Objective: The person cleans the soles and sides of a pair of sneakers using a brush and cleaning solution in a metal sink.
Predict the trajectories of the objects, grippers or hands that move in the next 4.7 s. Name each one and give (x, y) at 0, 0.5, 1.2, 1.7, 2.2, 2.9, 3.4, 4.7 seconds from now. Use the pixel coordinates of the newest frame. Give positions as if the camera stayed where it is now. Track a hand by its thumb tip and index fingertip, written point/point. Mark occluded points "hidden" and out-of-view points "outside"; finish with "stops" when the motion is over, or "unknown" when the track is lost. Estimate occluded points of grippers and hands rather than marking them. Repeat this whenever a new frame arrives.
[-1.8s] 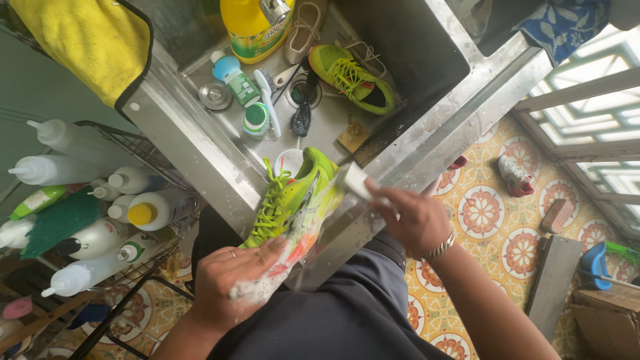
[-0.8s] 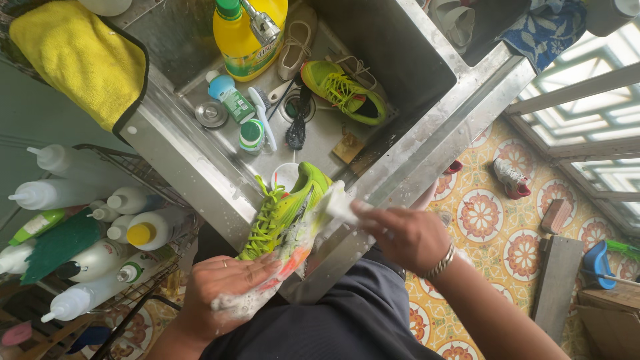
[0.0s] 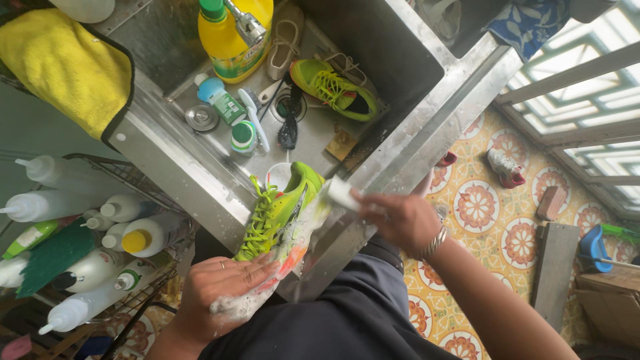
neon yellow-green sneaker: (279, 226) (279, 226) (262, 230) (289, 208) (284, 214) (289, 210) (314, 201) (296, 204)
white scrub brush: (350, 199) (357, 196) (349, 207) (388, 239) (370, 257) (380, 242) (349, 255) (317, 268)
left hand: (267, 292)/(275, 266) (247, 295)/(258, 266) (315, 270)/(330, 203) (342, 248)/(363, 178) (351, 256)/(351, 181) (345, 256)/(354, 175) (341, 248)/(329, 184) (303, 266)/(273, 217)
right hand: (361, 222)/(350, 202) (367, 217)/(361, 197) (360, 232)/(355, 206) (399, 262)/(397, 238) (383, 266)/(377, 248) (392, 251)/(389, 230) (369, 267)/(364, 246) (339, 273)/(331, 251)

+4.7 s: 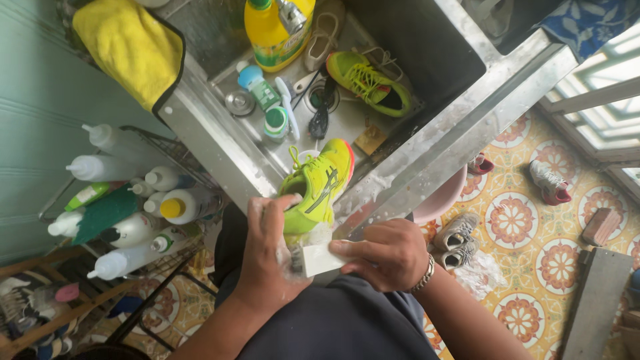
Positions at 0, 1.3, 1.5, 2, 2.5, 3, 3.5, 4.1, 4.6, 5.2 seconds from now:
neon yellow-green sneaker: (316, 192) (307, 212) (306, 217) (306, 219) (304, 221) (302, 218) (295, 223) (290, 231) stops
white scrub brush: (329, 257) (351, 215) (351, 215) (367, 201) (366, 200) (356, 212) (338, 235) (342, 218) (356, 201) (356, 211)
left hand: (316, 251)/(293, 201) (307, 264)/(279, 244) (303, 278)/(280, 254) (305, 288)/(285, 256) (303, 282)/(283, 256) (299, 279)/(279, 256) (287, 281)/(267, 259) (264, 295)/(255, 261) (265, 305)/(263, 262) (275, 286)/(260, 264)
right hand: (350, 265)/(344, 242) (362, 231)/(359, 212) (365, 228)/(362, 210) (373, 222)/(370, 203) (367, 220)/(366, 203) (369, 227)/(362, 213) (361, 241)/(353, 222) (361, 226)/(356, 207) (368, 209)/(365, 191) (370, 222)/(366, 203)

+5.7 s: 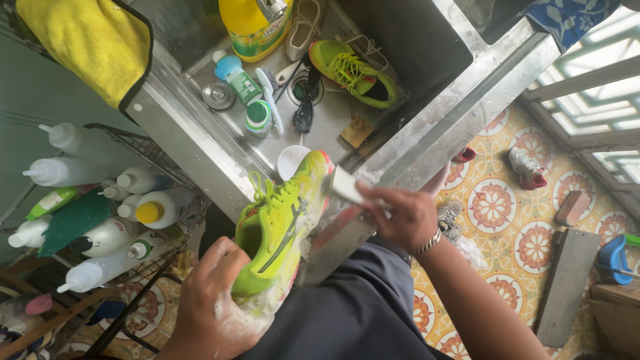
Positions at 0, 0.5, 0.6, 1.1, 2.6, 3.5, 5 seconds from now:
neon yellow-green sneaker: (282, 226) (286, 217) (288, 220) (234, 170) (306, 168) (313, 182) (326, 186)
white scrub brush: (353, 190) (331, 222) (354, 183) (323, 146) (326, 178) (327, 217) (319, 230)
left hand: (272, 287)/(249, 267) (280, 289)/(257, 261) (282, 288)/(260, 262) (257, 260)/(233, 244) (321, 238)/(309, 192) (330, 245)/(321, 198) (319, 252)/(325, 188)
right hand: (357, 211)/(354, 191) (348, 231)/(344, 213) (362, 205)/(357, 186) (324, 152)/(323, 143) (340, 214)/(337, 181) (341, 245)/(337, 211) (342, 247)/(332, 218)

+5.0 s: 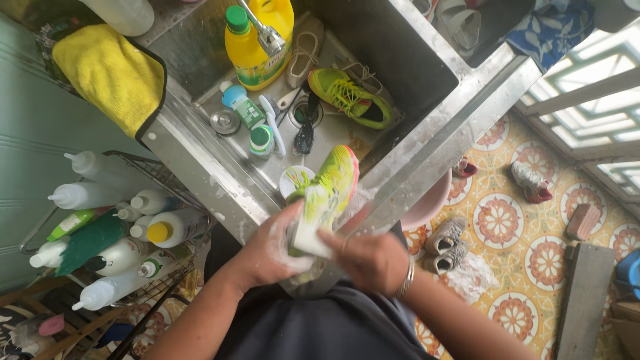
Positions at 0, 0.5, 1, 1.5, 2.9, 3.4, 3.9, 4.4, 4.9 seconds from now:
neon yellow-green sneaker: (323, 200) (323, 207) (327, 203) (321, 205) (291, 231) (289, 234) (291, 232) (288, 231) (260, 218)
white scrub brush: (317, 241) (343, 206) (337, 231) (315, 258) (354, 191) (339, 228) (358, 192) (341, 220) (308, 163)
left hand: (318, 262)/(322, 202) (326, 266)/(330, 223) (321, 261)/(324, 210) (318, 264)/(309, 202) (267, 295)/(290, 265) (257, 293)/(289, 270) (262, 293)/(292, 270) (258, 290)/(288, 266) (237, 279)/(227, 258)
right hand: (340, 257)/(328, 230) (354, 238)/(342, 209) (351, 243)/(342, 215) (347, 262)/(331, 240) (360, 219)/(356, 191) (360, 242)/(352, 212) (362, 225)/(362, 198) (355, 243)/(351, 213) (318, 176)/(315, 166)

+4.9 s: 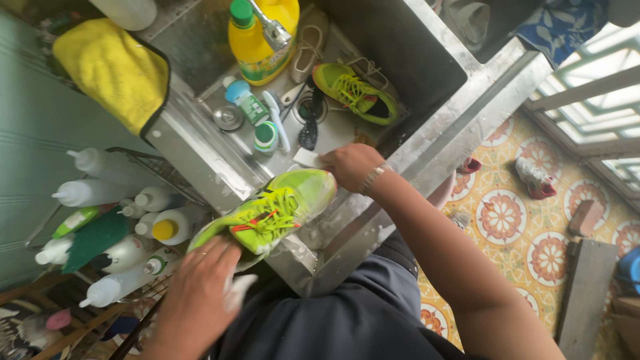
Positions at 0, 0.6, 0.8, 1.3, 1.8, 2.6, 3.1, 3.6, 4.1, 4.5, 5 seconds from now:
neon yellow-green sneaker: (268, 214) (251, 202) (246, 208) (293, 216) (290, 219) (294, 218) (299, 226) (302, 219) (303, 217) stops
white scrub brush: (314, 160) (321, 151) (323, 148) (369, 187) (370, 193) (371, 193) (346, 215) (331, 234) (360, 207) (321, 242) (354, 210)
left hand: (246, 274)/(236, 253) (249, 228)/(225, 225) (248, 228)/(247, 222) (310, 223)/(319, 213) (298, 230)/(305, 216) (298, 222)/(320, 214) (293, 223)/(318, 212) (290, 216)/(319, 204) (289, 216)/(318, 202) (276, 209)/(309, 195) (276, 214)/(311, 196)
right hand: (324, 172)/(321, 163) (314, 185)/(317, 180) (341, 163)/(333, 150) (373, 214)/(378, 181) (370, 216)/(376, 187) (372, 216)/(378, 188) (354, 242)/(355, 209) (344, 260)/(342, 228) (366, 231)/(366, 198) (339, 269)/(334, 237) (359, 234)/(360, 202)

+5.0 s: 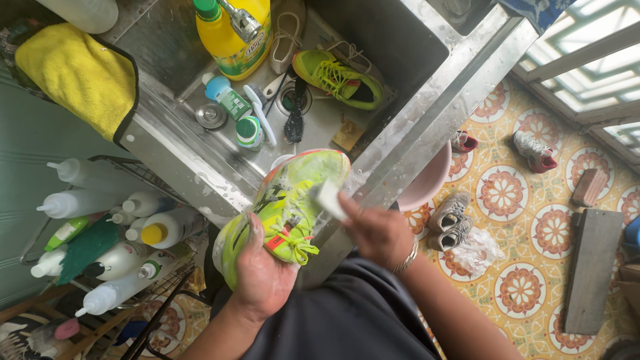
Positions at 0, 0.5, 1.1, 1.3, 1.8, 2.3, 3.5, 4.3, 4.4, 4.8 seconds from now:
neon yellow-green sneaker: (281, 214) (271, 225) (265, 224) (263, 225) (263, 222) (267, 223) (273, 229) (273, 230) (273, 228) (247, 224)
white scrub brush: (334, 202) (332, 194) (344, 181) (318, 209) (321, 207) (339, 201) (345, 163) (345, 161) (345, 158) (326, 134)
left hand: (247, 216)/(286, 192) (260, 232)/(287, 212) (270, 233)/(296, 218) (274, 235)/(296, 221) (273, 236)/(293, 220) (269, 235)/(290, 217) (254, 234)/(284, 212) (253, 234)/(284, 213) (253, 234)/(284, 213) (197, 228)/(238, 209)
right hand: (341, 226)/(338, 193) (343, 220)/(340, 186) (349, 206)/(349, 175) (330, 235)/(326, 205) (331, 236)/(329, 204) (348, 226)/(347, 197) (327, 207)/(342, 158) (327, 209)/(342, 158) (326, 205)/(342, 155) (334, 157)/(337, 132)

